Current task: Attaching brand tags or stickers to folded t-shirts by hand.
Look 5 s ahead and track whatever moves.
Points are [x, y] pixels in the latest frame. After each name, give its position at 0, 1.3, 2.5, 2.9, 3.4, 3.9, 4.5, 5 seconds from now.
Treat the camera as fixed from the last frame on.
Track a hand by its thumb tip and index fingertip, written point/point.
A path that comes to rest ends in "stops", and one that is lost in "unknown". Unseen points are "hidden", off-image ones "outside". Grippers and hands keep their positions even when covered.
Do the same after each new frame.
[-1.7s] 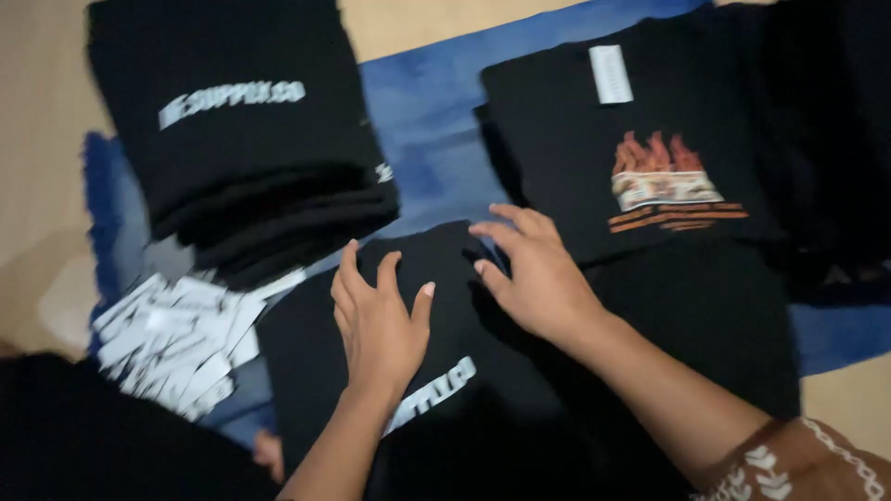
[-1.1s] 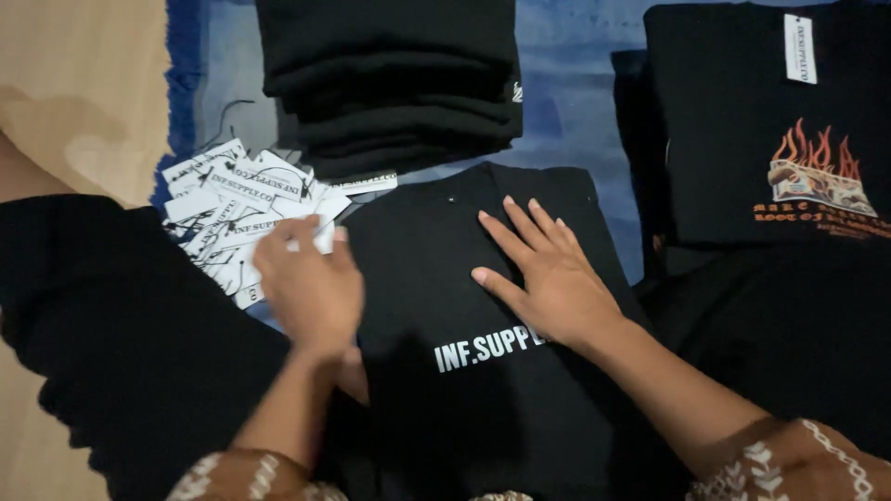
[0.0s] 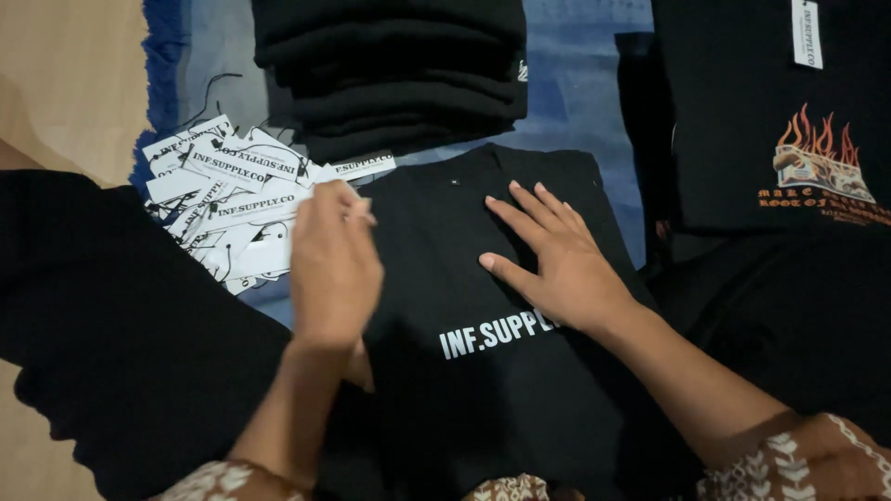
white brand hang tag: hidden [365, 273] [376, 221] [338, 250] [342, 246] stops
left hand: [357, 207]/[360, 208] [490, 234]/[483, 238] [371, 185]/[373, 182] [518, 211]/[522, 188] [497, 211]/[499, 208] [481, 183]/[478, 188] [471, 182]/[470, 186] [471, 176]/[466, 180]
right hand: [487, 262]/[492, 204] [529, 219]/[523, 216] [526, 223]/[521, 223] [517, 221]/[525, 199] [522, 219]/[515, 203] [497, 197]/[501, 183] [489, 199]/[484, 184] [490, 196]/[484, 161]

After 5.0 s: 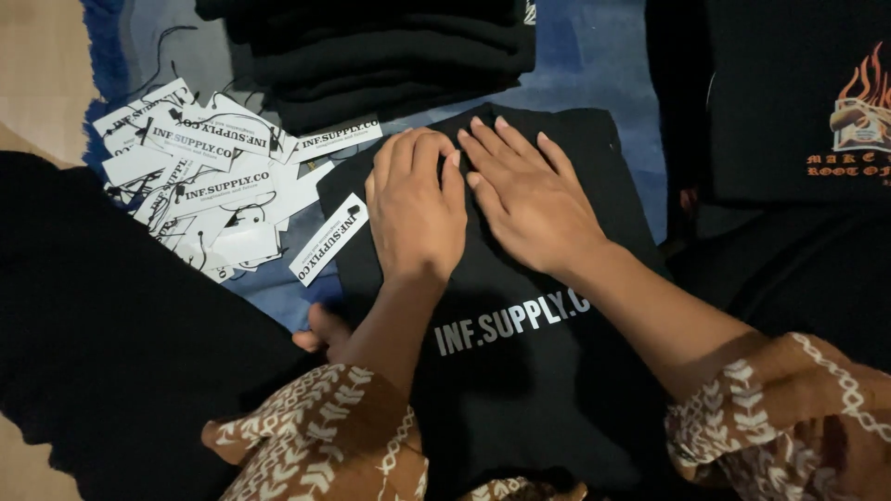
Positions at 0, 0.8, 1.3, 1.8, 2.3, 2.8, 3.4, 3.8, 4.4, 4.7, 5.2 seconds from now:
white brand hang tag: [329, 239] [336, 239] [341, 240] [333, 238] [333, 237] [336, 234] [338, 230] [337, 231] [337, 222] stops
left hand: [456, 156]/[452, 160] [461, 163]/[460, 154] [460, 153]/[458, 149] [459, 152]/[456, 161] [458, 151]/[455, 162] [453, 156]/[452, 152] [457, 165]/[457, 169] [458, 177]/[457, 180] [455, 174]/[453, 177] [452, 195]/[450, 197] [454, 193]/[453, 193]
right hand: [476, 176]/[470, 139] [481, 145]/[480, 147] [477, 147]/[480, 152] [492, 162]/[483, 150] [495, 162]/[478, 140] [486, 155]/[485, 136] [479, 181]/[484, 167] [477, 186]/[480, 177] [502, 173]/[520, 131] [510, 170]/[522, 128] [515, 189]/[487, 138]

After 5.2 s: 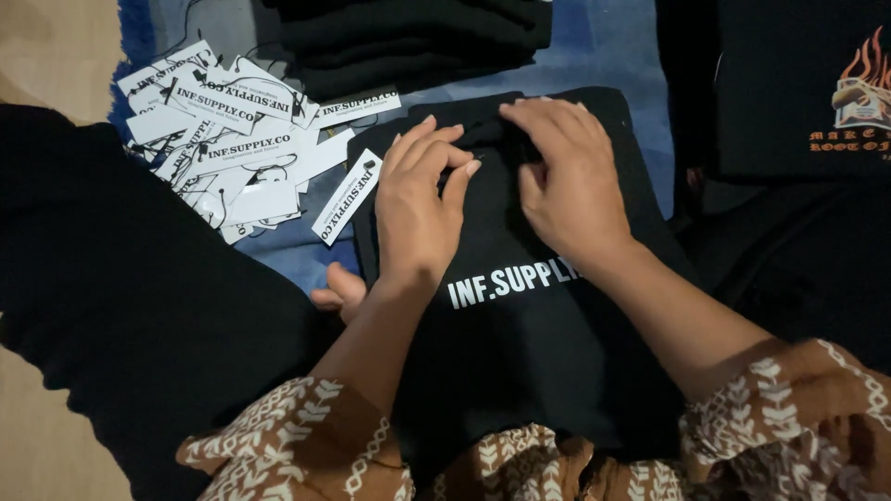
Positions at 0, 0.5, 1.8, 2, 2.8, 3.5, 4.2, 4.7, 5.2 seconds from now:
white brand hang tag: [348, 198] [347, 202] [344, 204] [343, 205] [340, 202] [336, 206] stops
left hand: [471, 171]/[469, 171] [460, 149]/[455, 151] [464, 157]/[466, 162] [462, 156]/[461, 156] [467, 157]/[466, 159] [468, 156]/[465, 156] [466, 154]/[463, 162] stops
right hand: [534, 168]/[509, 113] [481, 143]/[481, 140] [490, 173]/[488, 165] [490, 173]/[488, 165] [491, 169]/[488, 162] [488, 171]/[485, 160] [488, 176]/[487, 154] [493, 161]/[490, 153] [493, 164]/[488, 157]

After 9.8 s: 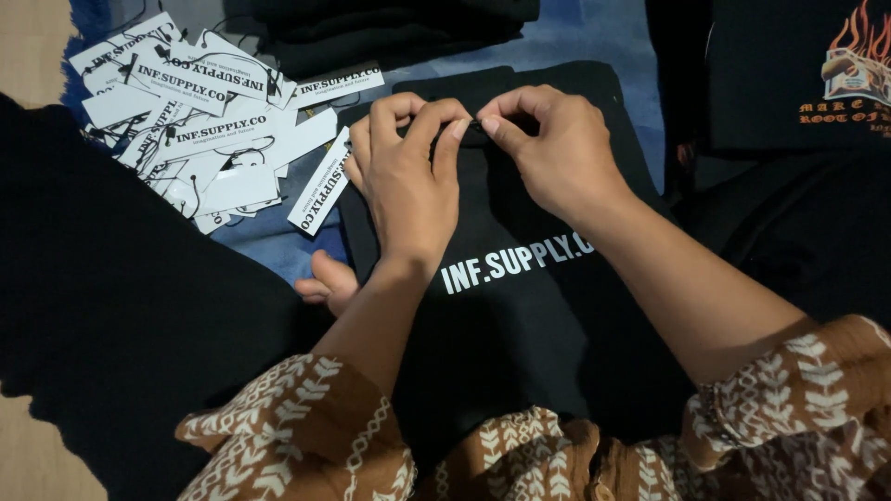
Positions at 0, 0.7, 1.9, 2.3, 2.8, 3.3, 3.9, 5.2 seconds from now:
white brand hang tag: [320, 182] [322, 185] [320, 184] [320, 186] [316, 186] [318, 182] [321, 176] [449, 144]
right hand: [494, 124]/[490, 125] [498, 121]/[489, 121] [492, 128]/[491, 113] [491, 130]/[490, 126] [509, 123]/[491, 113] [496, 127]/[495, 125] [493, 125]/[494, 126] [665, 100]/[660, 109]

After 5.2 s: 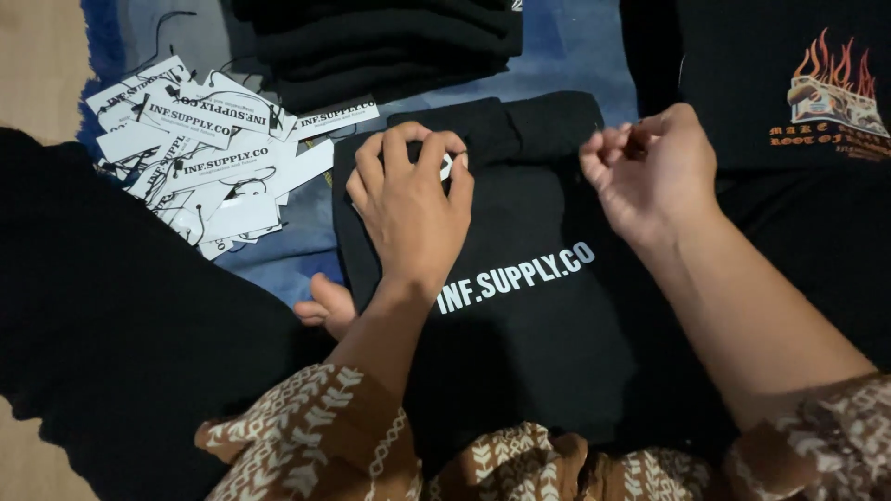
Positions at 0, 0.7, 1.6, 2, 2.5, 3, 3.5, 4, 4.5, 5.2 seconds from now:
white brand hang tag: [445, 166] [466, 160] [483, 159] [481, 157] [476, 150] [471, 140] [470, 138] [469, 136] stops
left hand: [460, 160]/[458, 153] [463, 157]/[455, 144] [502, 181]/[478, 106] [509, 190]/[468, 127] [494, 174]/[468, 129] [488, 147]/[467, 127] [482, 145]/[468, 126] [478, 144]/[466, 124] [473, 145]/[465, 125] [469, 158]/[469, 129]
right hand: [649, 119]/[645, 128] [515, 160]/[512, 120] [510, 175]/[517, 132] [528, 158]/[544, 145] [521, 171]/[514, 163] [535, 160]/[506, 143] [476, 192]/[488, 160] [471, 182]/[486, 136] [478, 160]/[491, 154] [510, 127]/[502, 121]

